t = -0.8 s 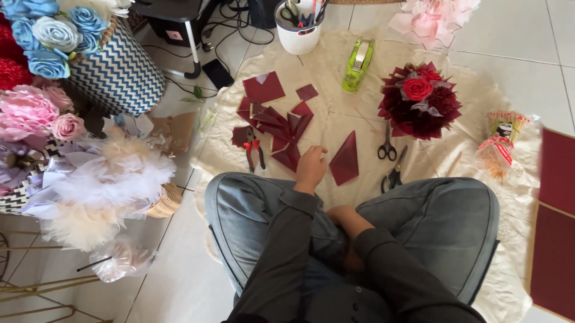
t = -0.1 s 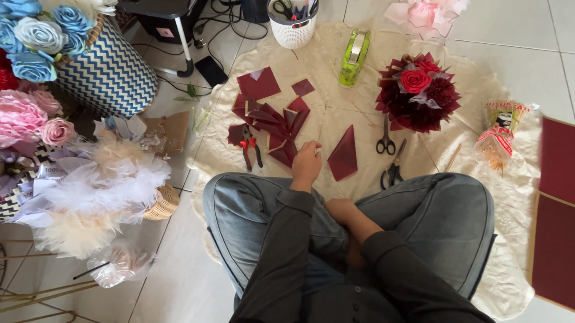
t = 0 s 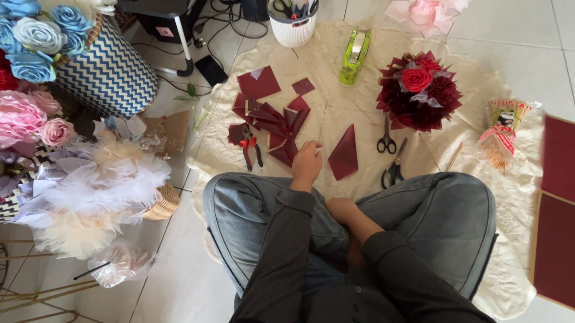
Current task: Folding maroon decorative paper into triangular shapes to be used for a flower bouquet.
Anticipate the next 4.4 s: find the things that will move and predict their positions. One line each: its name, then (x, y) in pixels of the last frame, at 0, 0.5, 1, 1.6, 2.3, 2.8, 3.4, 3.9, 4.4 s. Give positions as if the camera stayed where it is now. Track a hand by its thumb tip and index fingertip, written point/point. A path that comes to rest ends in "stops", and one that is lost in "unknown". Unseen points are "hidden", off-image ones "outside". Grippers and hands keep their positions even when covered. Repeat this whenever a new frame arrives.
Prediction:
folded maroon paper triangle: (343, 155) (343, 155) (343, 155) (343, 155) (324, 125) (319, 139) (328, 148) (347, 99) (343, 102)
left hand: (319, 154)/(321, 148) (323, 177)/(319, 172) (325, 177)/(320, 171) (338, 160)/(324, 151) (318, 141)/(311, 140) (313, 150)/(306, 151) (327, 154)/(315, 155) (327, 90)/(335, 85) (327, 85)/(333, 76)
right hand: (329, 213)/(332, 218) (334, 212)/(336, 219) (337, 214)/(338, 219) (331, 214)/(331, 216) (334, 211)/(335, 215) (339, 218)/(340, 222) (333, 215)/(336, 219) (403, 87)/(364, 107) (354, 122)/(356, 107)

